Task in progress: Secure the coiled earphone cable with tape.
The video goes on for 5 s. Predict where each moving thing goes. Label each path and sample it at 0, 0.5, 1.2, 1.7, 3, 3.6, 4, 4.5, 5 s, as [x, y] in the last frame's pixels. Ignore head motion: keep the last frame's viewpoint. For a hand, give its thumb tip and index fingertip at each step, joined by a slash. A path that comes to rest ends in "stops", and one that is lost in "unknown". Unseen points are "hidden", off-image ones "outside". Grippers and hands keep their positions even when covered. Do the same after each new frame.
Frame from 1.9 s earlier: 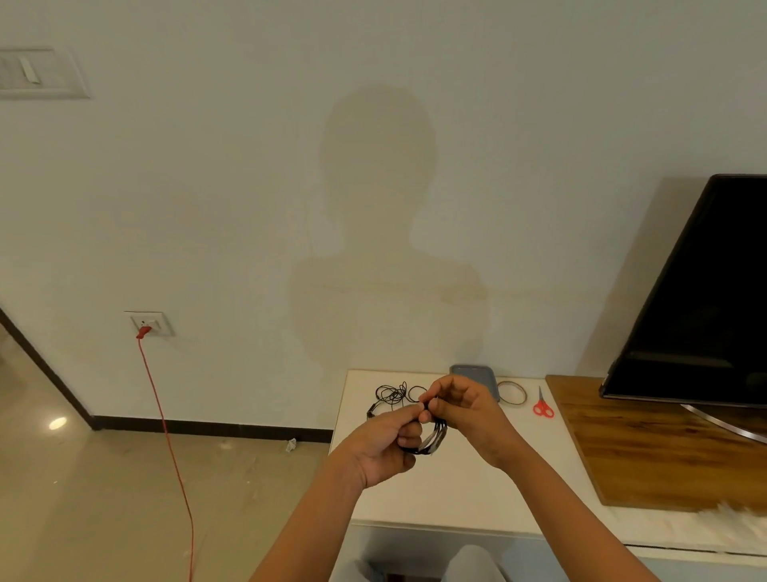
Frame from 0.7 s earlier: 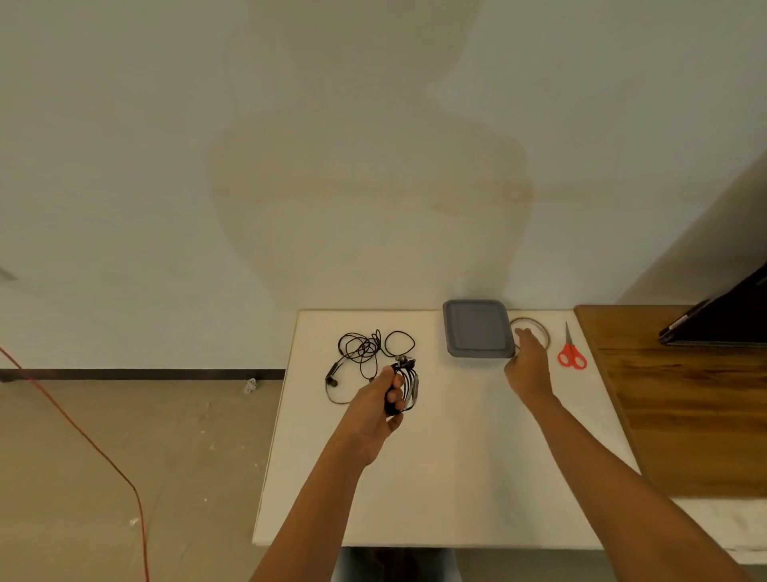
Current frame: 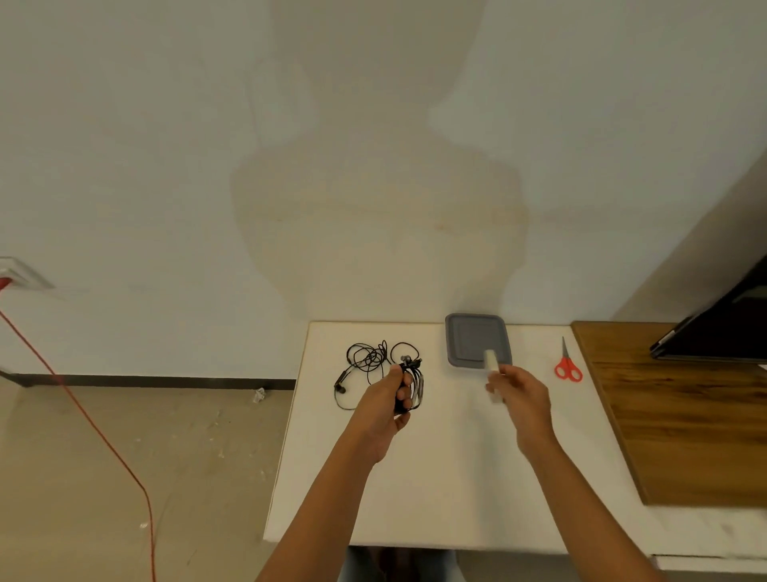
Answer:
coiled black earphones: [410, 385] [388, 411] [351, 549] [348, 564] [349, 576] outside [342, 568] [342, 561] [366, 548]
thin roll of tape: [493, 374] [420, 439] outside outside outside outside outside outside outside
left hand: [398, 366]/[410, 385] [412, 377]/[417, 411] [381, 480]/[383, 554] [387, 506]/[363, 550] outside outside outside outside outside
right hand: [491, 377]/[490, 372] [426, 444]/[408, 407] outside/[443, 573] outside [373, 577]/[369, 558] outside/[423, 552] outside/[421, 569] [385, 574]/[443, 566] outside/[431, 574]

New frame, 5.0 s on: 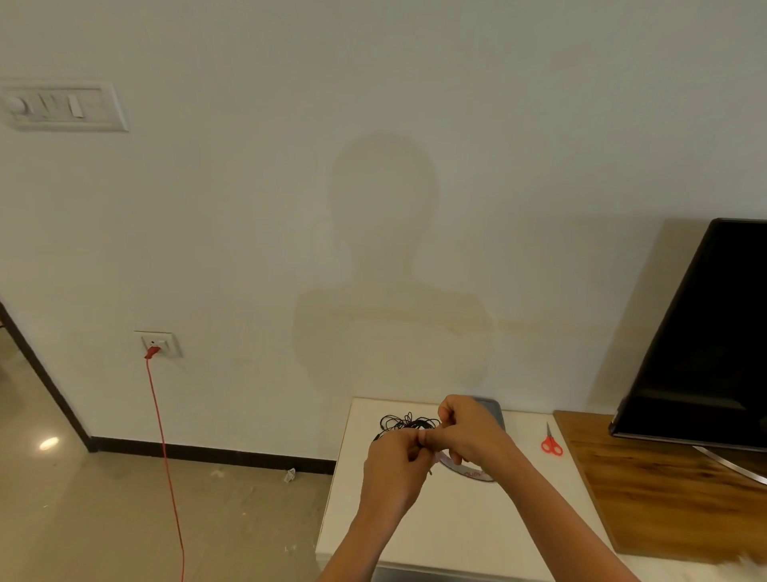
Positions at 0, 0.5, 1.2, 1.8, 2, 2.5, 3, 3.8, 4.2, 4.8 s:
coiled black earphones: [421, 428] [424, 455] [410, 441] [418, 454] [418, 454] [412, 450] [422, 455] [415, 454] [423, 451] [427, 439]
thin roll of tape: [467, 464] hidden hidden [464, 473] [463, 475] [462, 475] [463, 484] [458, 471] [461, 455] [498, 477]
left hand: [431, 448]/[441, 457] [421, 429]/[442, 444] [409, 432]/[425, 436] [418, 445]/[427, 439] [418, 446]/[427, 441] [410, 443]/[426, 438] [424, 447]/[435, 443] [413, 445]/[429, 443] [418, 439]/[434, 445] [422, 432]/[435, 439]
right hand: [422, 441]/[446, 427] [420, 427]/[432, 428] [437, 437]/[436, 436] [421, 438]/[428, 450] [426, 439]/[428, 449] [431, 442]/[430, 447] [428, 448]/[431, 450] [437, 454]/[434, 450] [444, 451]/[446, 449] [473, 487]/[470, 479]

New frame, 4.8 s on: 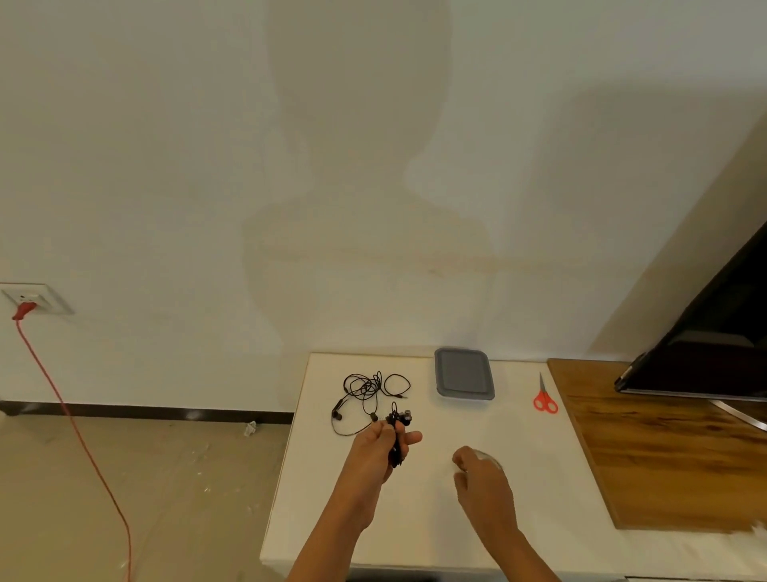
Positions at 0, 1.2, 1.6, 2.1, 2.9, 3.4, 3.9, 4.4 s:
coiled black earphones: [397, 437] [414, 428] [412, 428] [418, 456] [406, 481] [401, 484] [420, 491] [414, 464]
thin roll of tape: [487, 461] [469, 482] [469, 482] [469, 482] [469, 482] [469, 482] [469, 482] hidden
left hand: [390, 427]/[408, 438] [411, 418]/[430, 420] [412, 419]/[432, 415] [421, 441]/[443, 428] [423, 490]/[427, 470] [422, 493]/[420, 482] [410, 492]/[419, 494] [416, 469]/[427, 482]
right hand: [456, 475]/[452, 465] [420, 417]/[427, 417] [424, 421]/[422, 421] [425, 443]/[422, 447] [428, 470]/[412, 478] [417, 510]/[402, 487] [423, 484]/[420, 491] [430, 477]/[428, 482]

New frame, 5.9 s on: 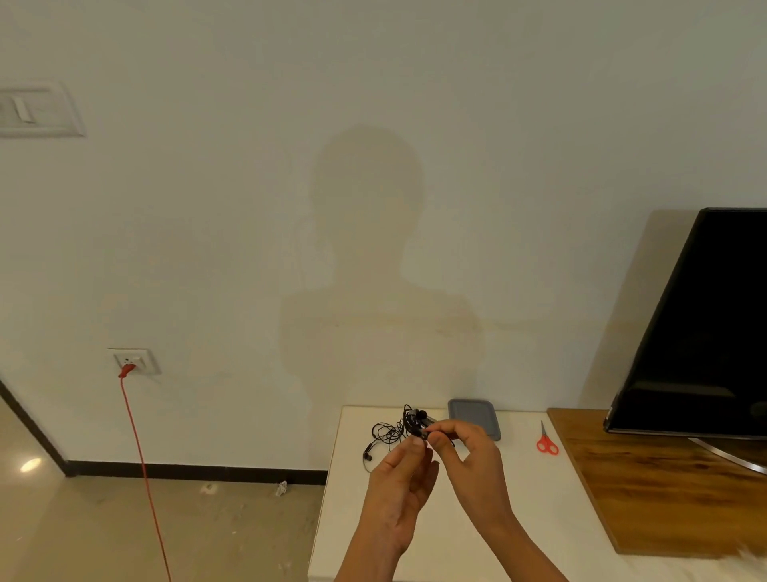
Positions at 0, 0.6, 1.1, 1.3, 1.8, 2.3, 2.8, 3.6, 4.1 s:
coiled black earphones: [418, 427] [419, 428] [421, 430] [406, 441] [401, 443] [404, 438] [404, 442] [415, 456] [408, 465]
left hand: [425, 447]/[430, 440] [428, 445]/[434, 440] [425, 449]/[430, 450] [426, 454]/[426, 443] [422, 446]/[423, 434] [415, 446]/[416, 436] [411, 437]/[408, 432] [402, 449]/[405, 440] [394, 464]/[393, 454]
right hand: [431, 435]/[425, 432] [432, 433]/[427, 432] [423, 463]/[420, 448] [425, 457]/[446, 417] [431, 457]/[419, 447] [431, 450]/[420, 440] [439, 430]/[432, 427] [418, 443]/[418, 454] [419, 448]/[407, 463]

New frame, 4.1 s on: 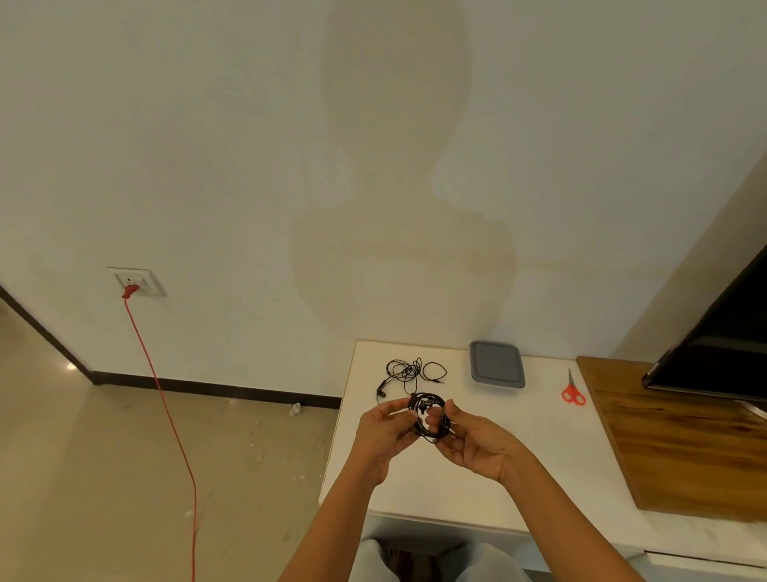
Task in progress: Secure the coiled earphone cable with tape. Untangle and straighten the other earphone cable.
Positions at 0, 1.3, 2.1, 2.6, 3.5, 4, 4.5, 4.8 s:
coiled black earphones: [429, 416] [408, 446] stops
loose black earphones: [407, 372] [407, 372] [417, 374] [439, 394] [460, 449] [455, 398] [467, 391] [460, 373]
left hand: [413, 415]/[412, 403] [379, 420]/[380, 419] [412, 386]/[408, 372] [416, 364]/[433, 396] [454, 394]/[466, 414] [444, 377]/[435, 387] [430, 416]/[413, 411] [382, 388]/[375, 390]
right hand: [443, 401]/[428, 414] [431, 413]/[421, 399] [417, 367]/[413, 358] [465, 330]/[469, 315] [503, 367]/[501, 330] [489, 387]/[485, 383] [553, 360]/[542, 337] [542, 369]/[547, 321]

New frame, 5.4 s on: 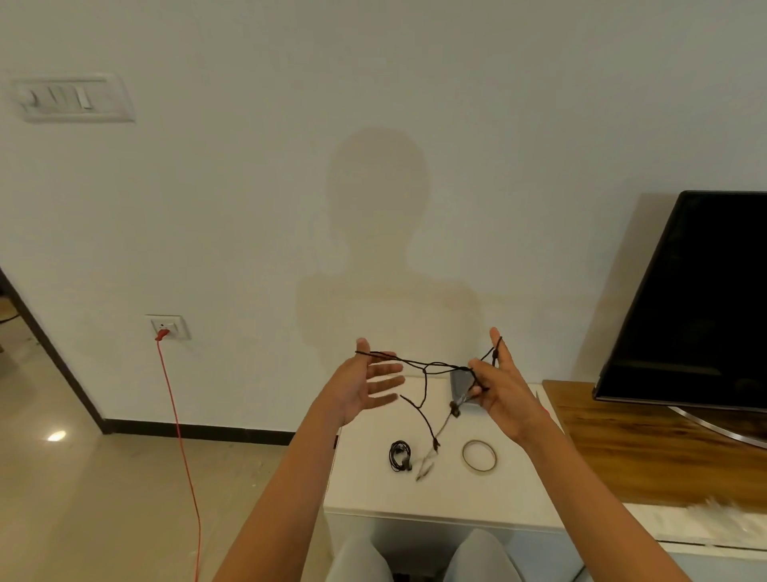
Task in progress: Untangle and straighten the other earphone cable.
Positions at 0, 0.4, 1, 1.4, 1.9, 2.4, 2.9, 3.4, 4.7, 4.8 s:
loose black earphones: [428, 367] [421, 367] [417, 377] [400, 406] [458, 384] [512, 375] [457, 378] [430, 358] [420, 348] [422, 351]
left hand: [362, 334]/[396, 358] [356, 316]/[363, 316] [379, 318]/[364, 314] [456, 335]/[445, 312] [347, 379]/[343, 321] [338, 434]/[343, 358] [466, 412]/[455, 402] [422, 368]/[437, 362] [411, 348]/[383, 319] [410, 354]/[393, 327]
right hand: [471, 364]/[486, 330] [481, 389]/[476, 382] [483, 385]/[480, 384] [408, 397]/[407, 390] [524, 323]/[520, 319] [541, 314]/[529, 298] [466, 301]/[455, 302] [476, 330]/[468, 353] [451, 355]/[459, 359] [459, 352]/[471, 357]

